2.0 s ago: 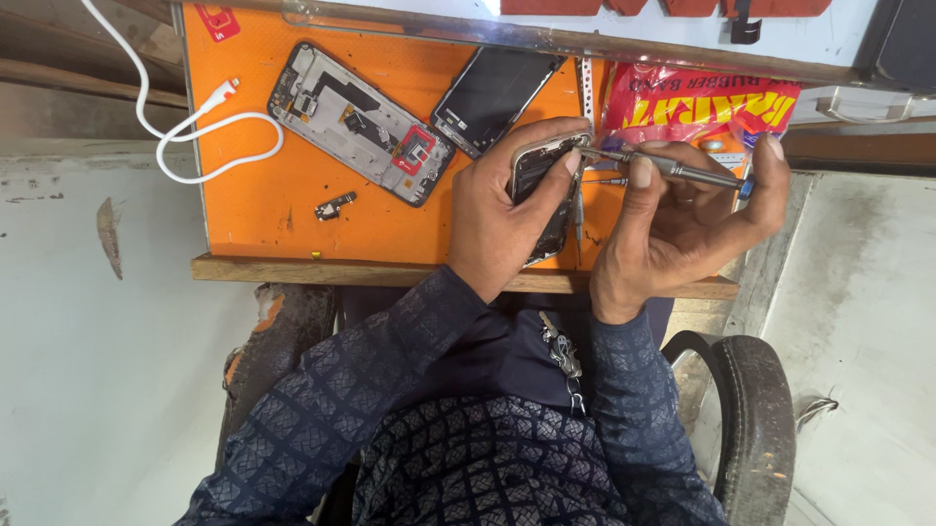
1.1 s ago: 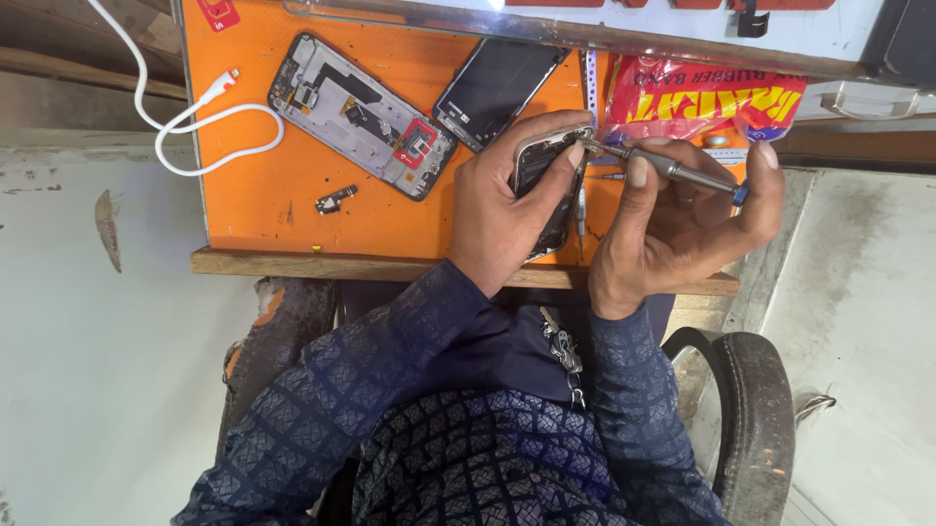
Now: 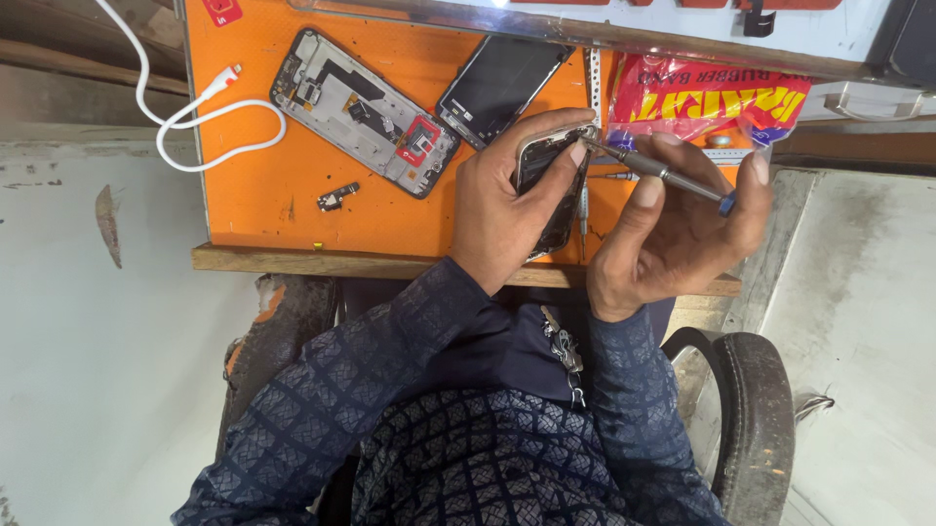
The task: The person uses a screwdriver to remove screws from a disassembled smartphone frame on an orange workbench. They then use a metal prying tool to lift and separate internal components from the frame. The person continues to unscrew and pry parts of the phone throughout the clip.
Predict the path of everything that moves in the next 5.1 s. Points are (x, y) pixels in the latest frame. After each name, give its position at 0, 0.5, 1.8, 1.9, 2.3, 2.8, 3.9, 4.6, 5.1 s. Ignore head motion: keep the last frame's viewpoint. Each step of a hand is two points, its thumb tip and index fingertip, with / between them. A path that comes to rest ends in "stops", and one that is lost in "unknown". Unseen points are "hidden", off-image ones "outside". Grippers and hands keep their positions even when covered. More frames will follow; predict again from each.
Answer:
grey screwdriver with blue cap: (663, 172) (657, 173) (647, 165) (638, 165) (635, 164) (685, 150) (690, 158) (648, 222) (646, 233)
left hand: (579, 154)/(582, 115) (575, 151)/(581, 113) (573, 148)/(576, 113) (572, 147)/(575, 112) (568, 147)/(572, 113) (573, 160)/(556, 104) (519, 153)/(520, 112) (530, 162)/(528, 154) (534, 155)/(537, 144)
right hand: (653, 174)/(751, 170) (671, 192)/(752, 164) (667, 184)/(700, 156) (669, 182)/(698, 158) (661, 177)/(688, 153) (679, 151)/(764, 122) (703, 150)/(759, 111) (634, 219)/(637, 203) (629, 230)/(636, 211)

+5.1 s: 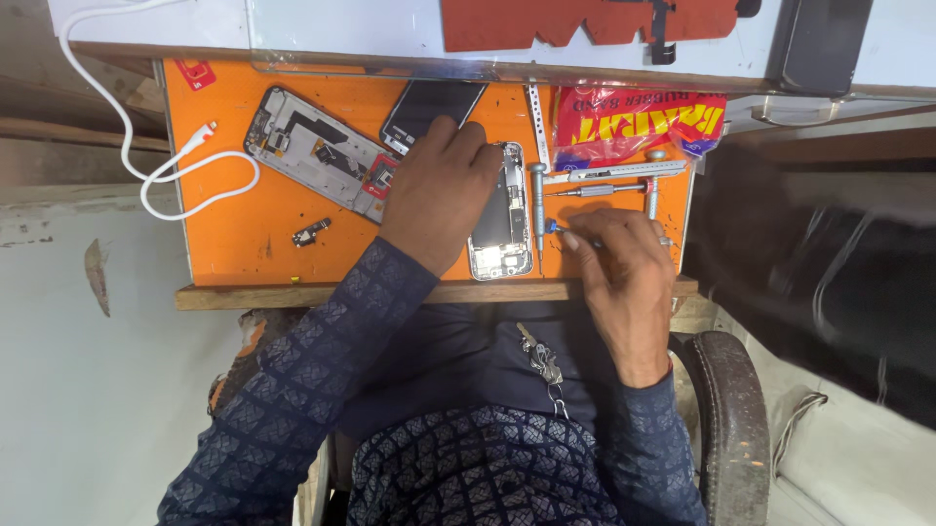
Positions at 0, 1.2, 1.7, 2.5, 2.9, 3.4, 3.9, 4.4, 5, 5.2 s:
grey screwdriver with blue cap: (588, 240) (548, 233) stops
left hand: (481, 179)/(483, 170) (476, 170)/(480, 158) (472, 161)/(479, 149) (470, 163)/(471, 158) (466, 162)/(471, 154) (468, 160)/(472, 152) (472, 152)/(476, 142) (500, 163)/(507, 138) (501, 149)/(509, 141) (497, 151)/(508, 140)
right hand: (573, 238)/(576, 221) (496, 164)/(510, 150) (503, 165)/(510, 153) (514, 171)/(501, 156) (514, 168)/(500, 155) (518, 166)/(505, 160) (524, 147)/(523, 145) (528, 154)/(526, 148) (520, 154)/(523, 132) (520, 158)/(522, 138)

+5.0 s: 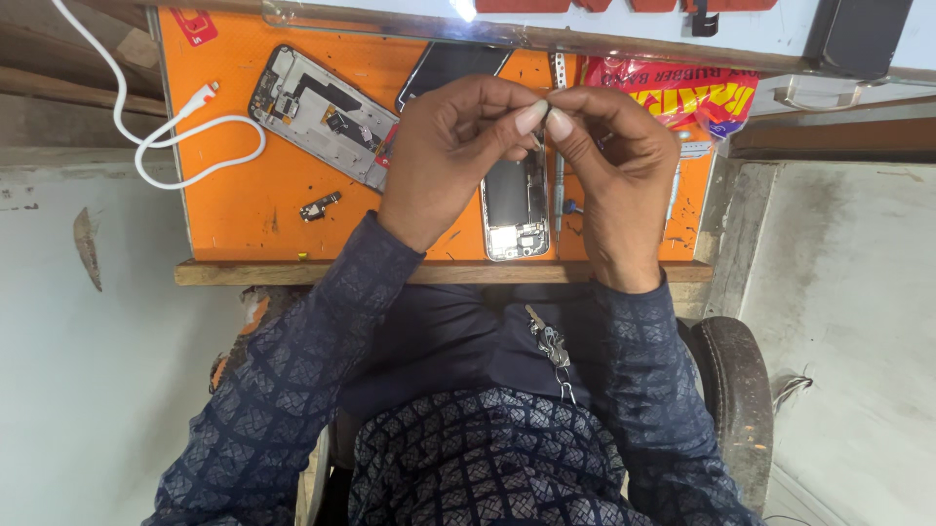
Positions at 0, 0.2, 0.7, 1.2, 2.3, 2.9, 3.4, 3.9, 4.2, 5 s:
left hand: (531, 116)/(538, 108) (527, 118)/(536, 107) (501, 130)/(507, 99) (505, 147)/(507, 118) (501, 145)/(514, 117) (508, 139)/(520, 117) (509, 140)/(519, 118) (510, 137)/(518, 118) (508, 140)/(518, 118) (494, 164)/(510, 123)
right hand: (551, 122)/(556, 98) (550, 127)/(554, 105) (554, 133)/(552, 113) (538, 128)/(539, 101) (570, 137)/(568, 120) (566, 132)/(569, 115) (562, 144)/(554, 119) (558, 151)/(546, 119) (556, 154)/(545, 120) (549, 156)/(540, 111)

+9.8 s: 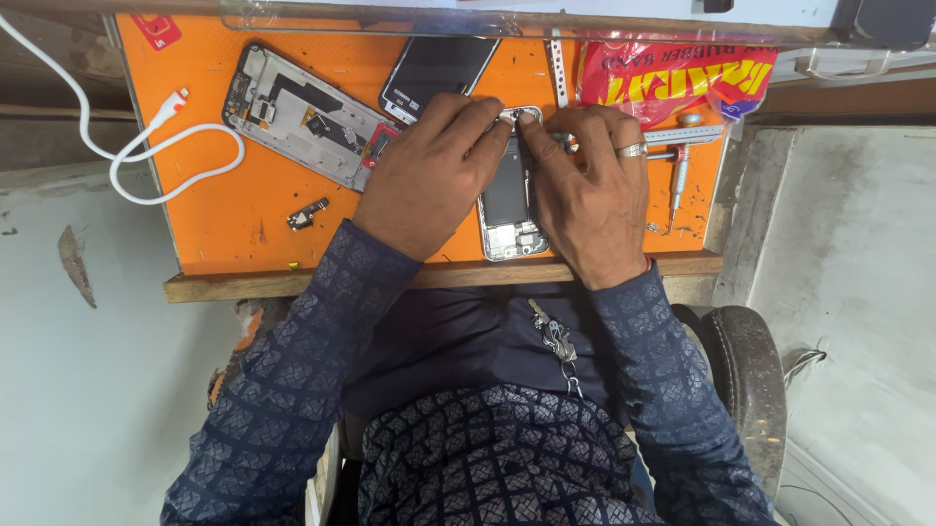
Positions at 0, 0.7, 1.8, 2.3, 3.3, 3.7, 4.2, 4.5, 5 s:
left hand: (488, 158)/(496, 123) (489, 160)/(500, 125) (488, 161)/(500, 125) (489, 160)/(499, 125) (490, 159)/(502, 124) (491, 159)/(502, 126) (522, 143)/(512, 117) (519, 145)/(518, 101) (518, 148)/(516, 110)
right hand: (548, 160)/(525, 112) (545, 155)/(523, 111) (547, 155)/(525, 111) (569, 141)/(561, 107) (546, 154)/(528, 107) (546, 144)/(536, 109) (556, 133)/(553, 110) stops

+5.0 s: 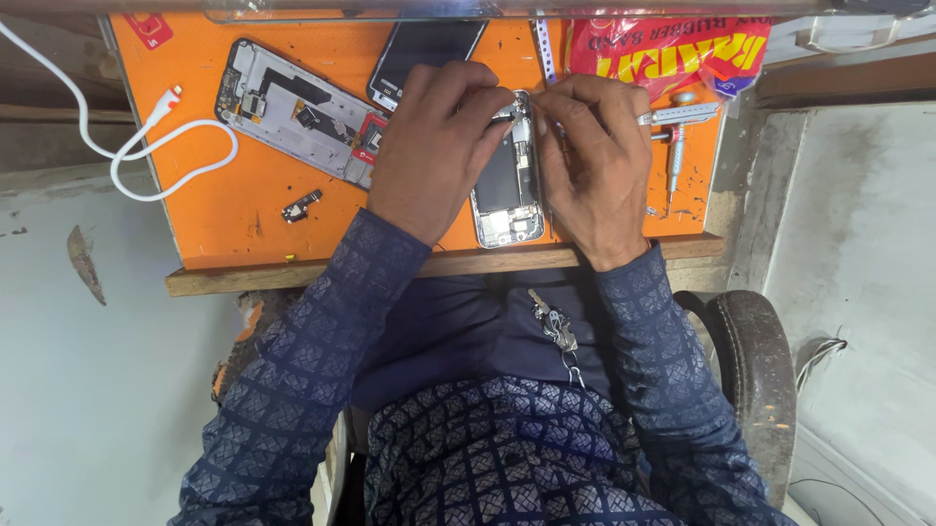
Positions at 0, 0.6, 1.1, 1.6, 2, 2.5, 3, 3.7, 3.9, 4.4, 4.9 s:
grey screwdriver with blue cap: hidden hidden hidden (610, 201) (610, 201) (623, 108) (572, 72) (562, 76) (576, 70) (557, 77) (550, 78)
right hand: (544, 119)/(541, 97) (535, 127)/(519, 102) (523, 120)/(520, 107) (690, 105)/(684, 91) (612, 205)/(613, 182) (614, 123)/(681, 77) (560, 82)/(616, 12) (549, 81)/(602, 21) (564, 78)/(631, 13) (552, 86)/(599, 31) (542, 88)/(571, 35)

